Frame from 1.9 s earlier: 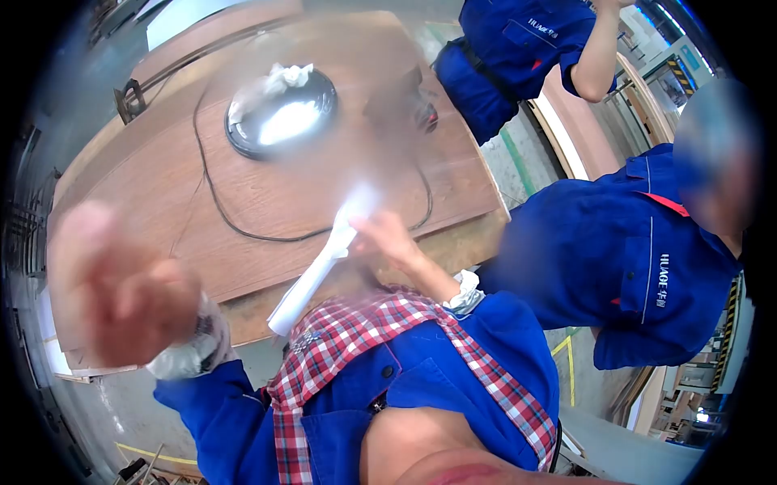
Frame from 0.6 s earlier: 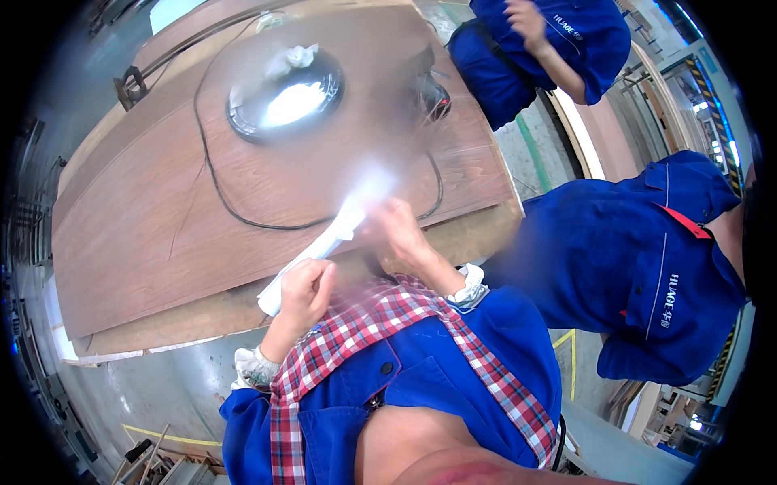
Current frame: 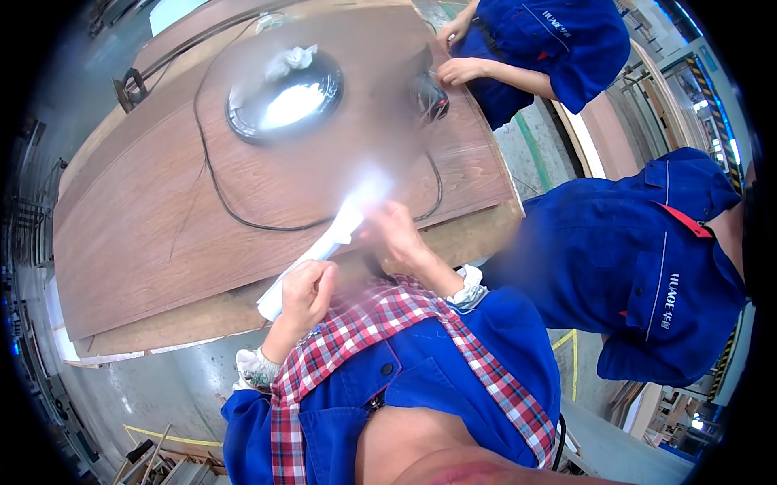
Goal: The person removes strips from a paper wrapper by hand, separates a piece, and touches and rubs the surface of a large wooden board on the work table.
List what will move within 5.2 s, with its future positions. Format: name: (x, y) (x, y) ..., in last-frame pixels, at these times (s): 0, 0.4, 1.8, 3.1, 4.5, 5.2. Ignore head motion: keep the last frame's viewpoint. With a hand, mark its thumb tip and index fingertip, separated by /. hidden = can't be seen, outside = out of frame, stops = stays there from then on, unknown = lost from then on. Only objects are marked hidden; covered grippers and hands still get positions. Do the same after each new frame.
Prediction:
bundle of veneer strips in white paper wrapper: (328, 244) (329, 242) (342, 245) (343, 251) (307, 244) (271, 234)
left hand: (330, 270)/(333, 272) (332, 270)/(333, 272) (326, 277)/(339, 274) (336, 271)/(343, 265) (317, 251)/(307, 238) (280, 240)/(274, 227)

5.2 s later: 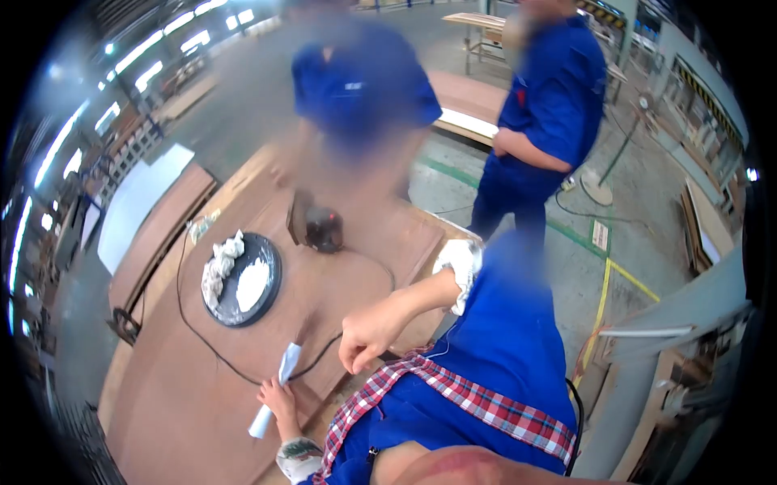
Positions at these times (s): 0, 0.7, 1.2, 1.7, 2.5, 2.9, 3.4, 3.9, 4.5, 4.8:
bundle of veneer strips in white paper wrapper: (278, 384) (280, 382) (264, 375) (266, 370) stops
left hand: (287, 386)/(277, 378) (287, 377)/(276, 369) (267, 372)/(267, 362) (283, 372)/(266, 359) unknown
right hand: (361, 370)/(359, 370) (368, 357)/(363, 353) (360, 360)/(357, 358) (363, 361)/(360, 360) (368, 363)/(366, 361) (368, 363)/(366, 361) (365, 363)/(362, 361) (364, 365)/(361, 362) (337, 352)/(340, 351) (336, 351)/(342, 349)

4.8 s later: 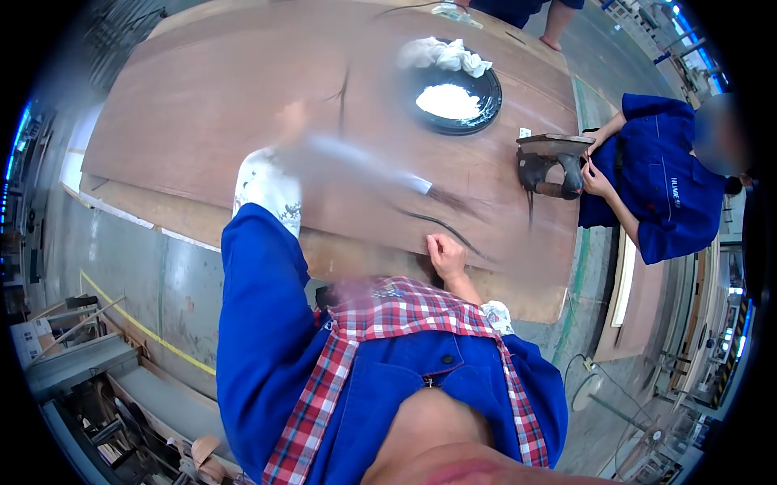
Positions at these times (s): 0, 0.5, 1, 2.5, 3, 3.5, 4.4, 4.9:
thin brown veneer strip: (325, 98) (320, 99) (292, 121) (391, 278) stops
left hand: (310, 110)/(305, 104) (297, 113)/(294, 104) (282, 127)/(283, 124) (385, 286)/(383, 281) (383, 284)/(380, 279) (391, 281)/(389, 271) stops
right hand: (430, 237)/(433, 241) (431, 239)/(434, 243) (426, 253)/(429, 256) (406, 264)/(399, 265) (419, 253)/(414, 259) (403, 271)/(400, 272) stops

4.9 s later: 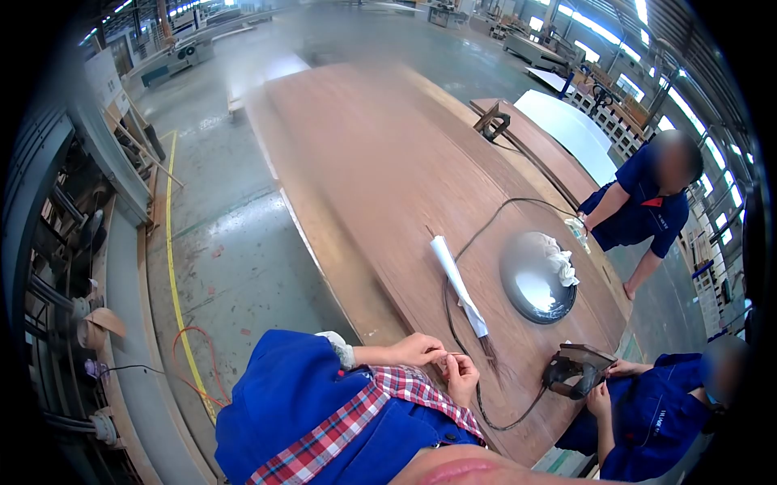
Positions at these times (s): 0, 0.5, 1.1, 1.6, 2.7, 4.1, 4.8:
thin brown veneer strip: (447, 353) (448, 351) (448, 355) (449, 355) (493, 349) stops
left hand: (443, 355)/(443, 355) (441, 355)/(445, 349) (444, 355)/(447, 349) (446, 352)/(447, 349) (475, 347)/(482, 339) (483, 342)/(486, 339) (473, 316)/(475, 316)
right hand: (451, 356)/(447, 356) (451, 356)/(448, 357) (450, 358)/(449, 359) (453, 358)/(452, 358) (497, 355)/(493, 359) (486, 356)/(484, 355) (488, 361)/(485, 361)

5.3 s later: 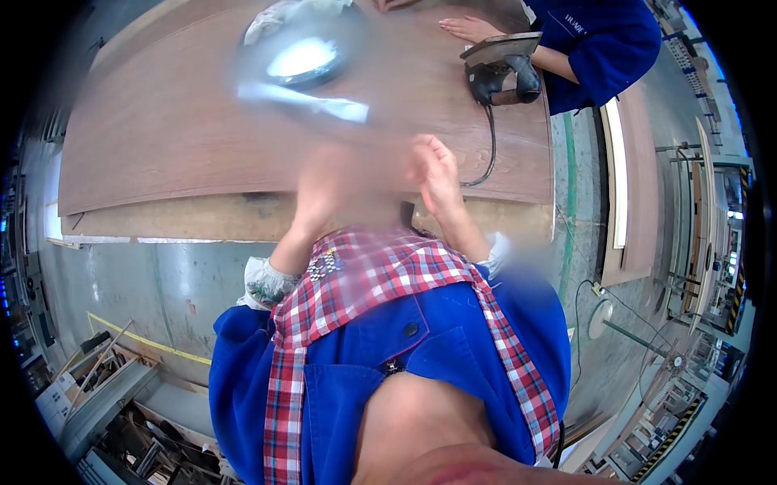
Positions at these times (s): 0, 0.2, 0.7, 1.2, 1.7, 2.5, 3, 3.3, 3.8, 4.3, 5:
thin brown veneer strip: (386, 148) (388, 148) (391, 147) (393, 149) (386, 152) (385, 160) (385, 161) (387, 161) (393, 156) (393, 155) (404, 165)
left hand: (342, 163)/(344, 159) (342, 160)/(341, 157) (340, 162)/(340, 159) (358, 168)/(362, 164) (366, 171)/(370, 172) (381, 178)/(381, 180) (380, 179)/(382, 179) (384, 180)/(385, 181) (373, 180)/(373, 184) (366, 173)/(368, 171) (355, 171)/(358, 173)
right hand: (417, 143)/(413, 141) (417, 143)/(412, 143) (427, 140)/(422, 141) (422, 140)/(419, 141) (397, 158)/(392, 152) (388, 166)/(383, 165) (385, 170)/(381, 172) (388, 170)/(383, 171) (410, 155)/(403, 156) (417, 153)/(409, 155) (448, 144)/(440, 144)

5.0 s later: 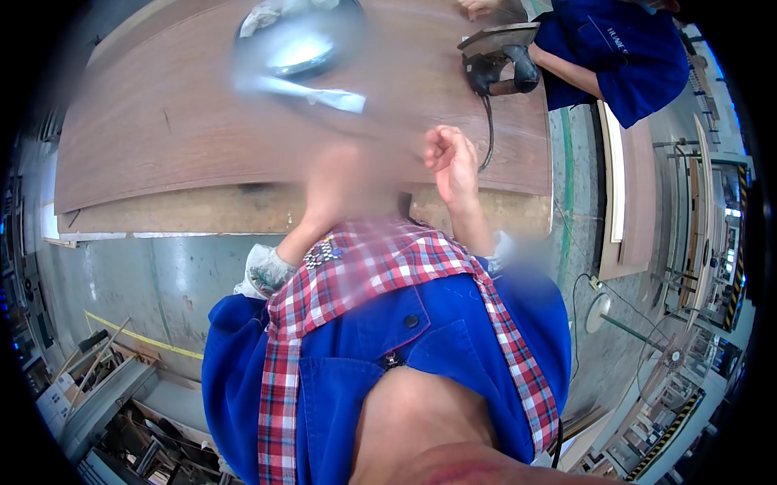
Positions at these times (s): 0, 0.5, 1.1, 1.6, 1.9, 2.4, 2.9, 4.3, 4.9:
thin brown veneer strip: (403, 152) (397, 151) (380, 169) (396, 144) (391, 143) (388, 143) (391, 148) (385, 149) (391, 145)
left hand: (354, 159)/(357, 161) (377, 171)/(383, 174) (376, 174)/(380, 178) (394, 156)/(397, 160) (384, 164)/(387, 169) (381, 167)/(383, 174) (383, 164)/(385, 171) (370, 165)/(376, 171) (373, 161)/(379, 162)
right hand: (447, 130)/(439, 131) (413, 144)/(405, 148) (436, 138)/(424, 142) (396, 145)/(385, 143) (402, 139)/(393, 141) (401, 141)/(391, 144) (391, 156)/(385, 154) (430, 124)/(419, 119) (392, 152)/(388, 149)

